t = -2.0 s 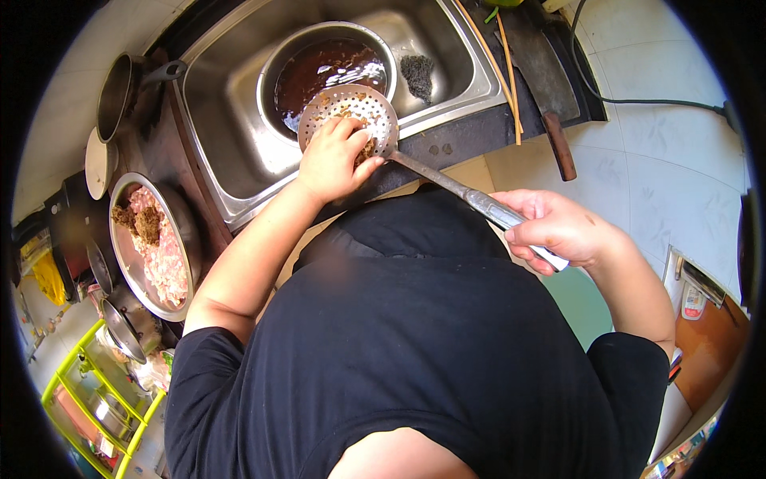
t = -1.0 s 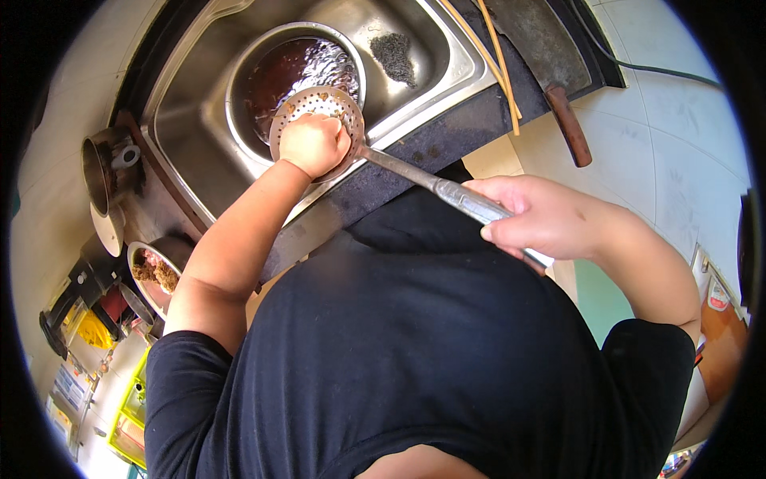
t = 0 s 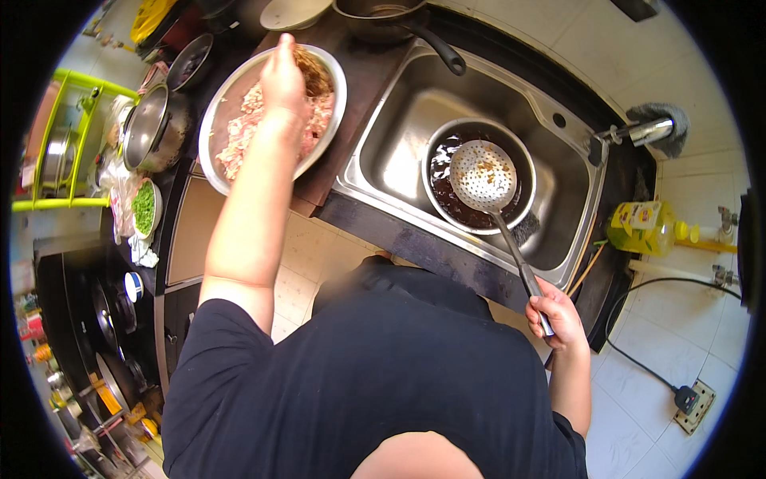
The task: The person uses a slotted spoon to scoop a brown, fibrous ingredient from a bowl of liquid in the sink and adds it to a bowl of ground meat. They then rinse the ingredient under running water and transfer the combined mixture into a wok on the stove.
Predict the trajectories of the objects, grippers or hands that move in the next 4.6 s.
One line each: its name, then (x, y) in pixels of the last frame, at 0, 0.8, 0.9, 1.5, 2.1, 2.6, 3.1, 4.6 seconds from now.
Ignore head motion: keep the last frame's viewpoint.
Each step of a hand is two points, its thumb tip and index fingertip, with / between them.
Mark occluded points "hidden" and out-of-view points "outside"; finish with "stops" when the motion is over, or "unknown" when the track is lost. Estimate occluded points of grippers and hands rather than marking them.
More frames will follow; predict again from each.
metal slotted spoon: (502, 225) (535, 192) (538, 196) (530, 219) (515, 223) (522, 221) (532, 225) (501, 155)
clump of brown fibrous ingredient: (311, 74) (275, 103) stops
left hand: (289, 35)/(305, 44) (338, 70)/(351, 66) (398, 90)/(414, 94) (463, 181)/(467, 156) (462, 174)/(456, 161) (484, 170)/(486, 153) (466, 186)/(465, 181) (485, 172)/(487, 179)
right hand: (533, 297)/(521, 274) (538, 280)/(550, 251) (537, 281)/(551, 252) (523, 291)/(540, 265) (521, 267)/(519, 253) (525, 288)/(530, 268) (524, 291)/(532, 276) (504, 209)/(496, 206)

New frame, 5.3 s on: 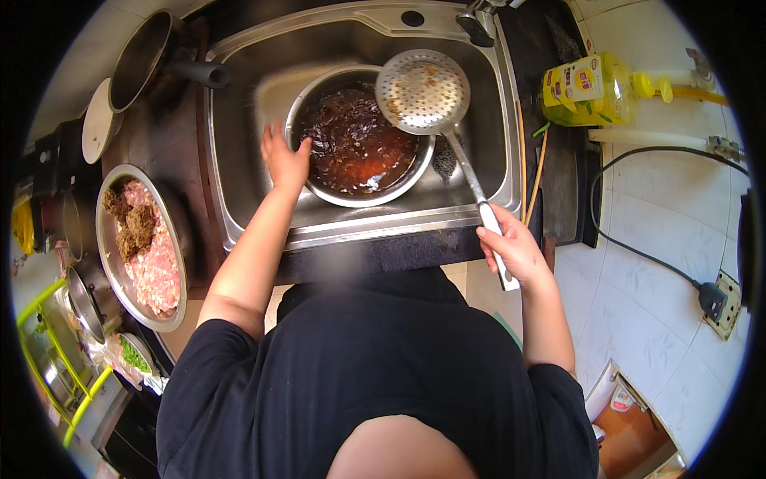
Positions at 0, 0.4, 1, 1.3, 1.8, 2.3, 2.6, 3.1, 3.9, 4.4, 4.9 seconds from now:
metal slotted spoon: (458, 148) (463, 152) (437, 126) (389, 113) (390, 95) (402, 106) (401, 127) (444, 148) (432, 160) (424, 160) (425, 164)
steel soaking bowl: (359, 135) (361, 136) (356, 139) (356, 141) (347, 142) (333, 204) (327, 235) (331, 245) (326, 235) stops
left hand: (308, 140)/(283, 127) (319, 171)/(323, 170) (308, 177)/(310, 174) (309, 177)/(311, 173) (293, 187)/(295, 178) (281, 266)/(282, 250) (287, 306)/(285, 293) (287, 312)/(284, 303) (264, 306)/(263, 296) (260, 306)/(261, 298) (257, 306)/(256, 298)
right hand: (477, 229)/(472, 214) (486, 227)/(482, 217) (469, 209)/(465, 190) (427, 176)/(420, 159) (440, 179)/(432, 161) (477, 208)/(463, 184) (475, 210)/(457, 186) (489, 202)/(478, 192) (463, 206)/(457, 201) (454, 201)/(443, 197) (452, 202)/(442, 198)

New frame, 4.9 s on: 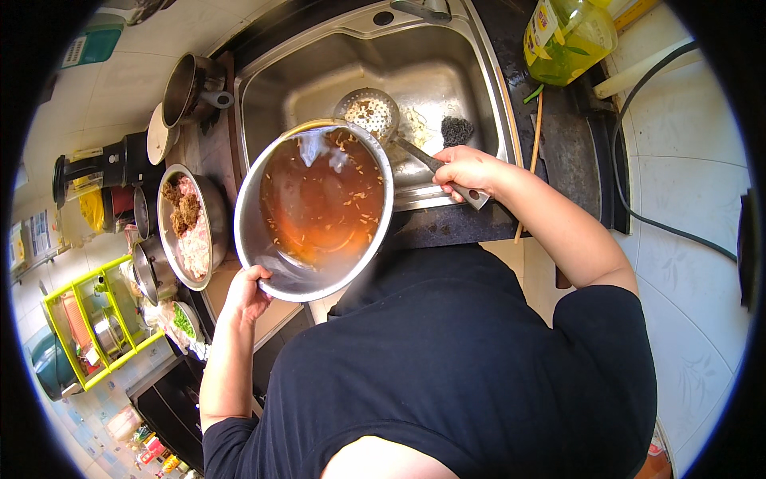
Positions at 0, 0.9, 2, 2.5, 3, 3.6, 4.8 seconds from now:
left hand: (265, 271)/(268, 266) (263, 269)/(267, 264) (261, 264)/(265, 260) (260, 263)/(263, 258) (256, 260)/(260, 256) (252, 257)/(256, 254) (248, 255)/(252, 252)

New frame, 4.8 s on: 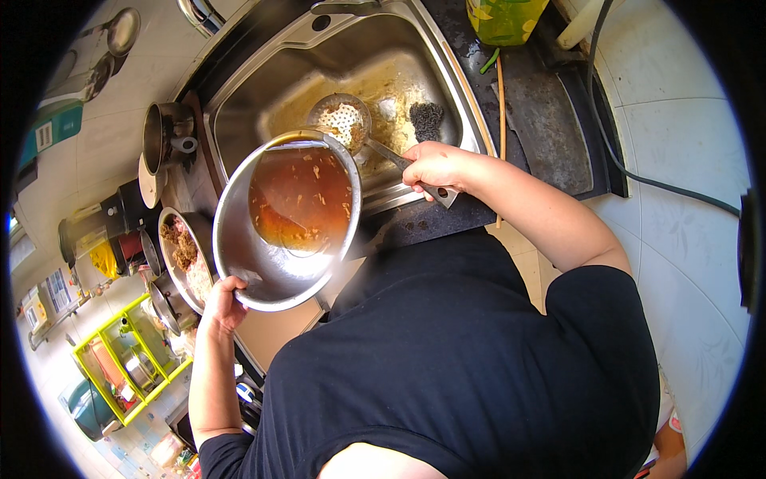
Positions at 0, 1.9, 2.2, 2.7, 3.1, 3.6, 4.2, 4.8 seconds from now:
metal slotted spoon: (377, 146) (386, 154) (387, 154) (385, 154) (384, 156) (385, 158) stops
steel soaking bowl: (287, 219) (270, 219) (268, 219) (264, 217) (261, 214) (258, 210) (255, 202) (256, 198)
loose brown ingredient bits: hidden (272, 214) (271, 214) (266, 204) (258, 190) (259, 181) (260, 171) (263, 165)
left hand: (243, 281)/(247, 277) (223, 278)/(226, 269) (222, 277)/(225, 268) (218, 270)/(220, 269) (215, 267)/(219, 266) (214, 262)/(216, 258) (214, 256)/(217, 249) (217, 252)/(218, 239)
right hand: (407, 183)/(406, 180) (420, 189)/(421, 188) (420, 189)/(422, 188) (418, 188)/(418, 188) (419, 189)/(419, 189) (422, 192)/(424, 192) stops

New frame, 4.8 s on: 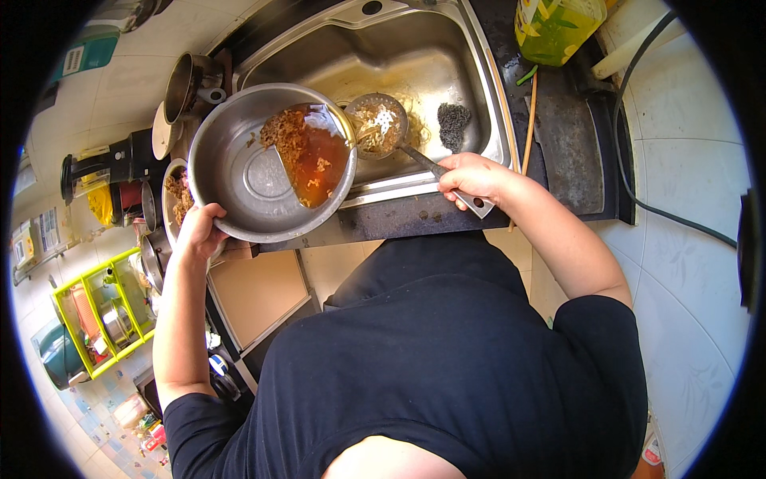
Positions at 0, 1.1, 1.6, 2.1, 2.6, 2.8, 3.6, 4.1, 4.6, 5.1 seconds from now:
metal slotted spoon: (409, 151) (420, 140) (417, 145) (417, 148) (427, 149) (428, 149) (428, 157) (418, 151) (417, 153) (414, 145)
steel soaking bowl: (272, 163) (294, 140) (279, 130) (282, 119) (283, 115) (280, 113) (281, 110) (281, 98) (282, 85) (247, 109)
loose brown ingredient bits: (286, 132) (324, 107) (310, 104) (324, 100) (321, 94) (324, 99) (335, 112) (356, 123) (367, 127) (362, 118)
left hand: (221, 210)/(224, 197) (241, 202)/(243, 187) (244, 192)/(237, 171) (249, 180)/(241, 160) (245, 169)/(235, 144) (243, 166)/(233, 139) (239, 159)/(231, 129) (232, 157)/(207, 120) (229, 171)/(201, 139) (194, 179)/(157, 167)
right hand: (439, 187)/(440, 189) (454, 178)/(454, 176) (457, 184)/(456, 184) (459, 186)/(460, 185) (467, 187)/(470, 188) (468, 186)/(469, 187) (465, 189)/(469, 191) (454, 187)/(454, 187) (454, 188)/(453, 188) (459, 195)/(454, 190)

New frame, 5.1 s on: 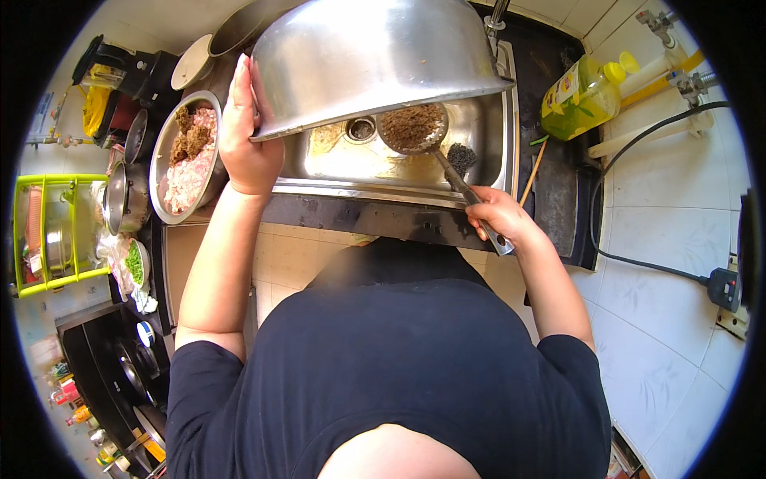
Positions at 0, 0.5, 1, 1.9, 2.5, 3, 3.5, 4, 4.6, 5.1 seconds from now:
metal slotted spoon: (444, 163) (466, 175) (467, 189) (456, 141) (402, 174) (390, 182) (387, 179) (390, 174) (389, 176) (393, 168)
steel soaking bowl: (377, 66) (355, 59) (383, 89) (358, 128) (336, 121) stops
loose brown ingredient bits: (410, 126) (440, 125) (448, 141) (444, 72) (383, 114) (381, 137) (375, 135) (375, 129) (368, 135) (359, 129)
left hand: (266, 100)/(248, 64) (262, 93)/(244, 63) (311, 109)/(311, 80) (319, 151)/(322, 152) (374, 128)/(376, 95) (381, 155)/(399, 128) (371, 143)/(387, 117) (376, 141)/(387, 108) (369, 159)/(389, 147) (358, 137)/(369, 105)
right hand: (469, 213)/(464, 208) (485, 229)/(476, 211) (478, 240)/(472, 231) (457, 229)/(462, 208) (416, 247)/(420, 225) (406, 252)/(406, 237) (405, 249)/(404, 237) (407, 248)/(408, 229) (412, 245)/(411, 225) (414, 242)/(418, 218)

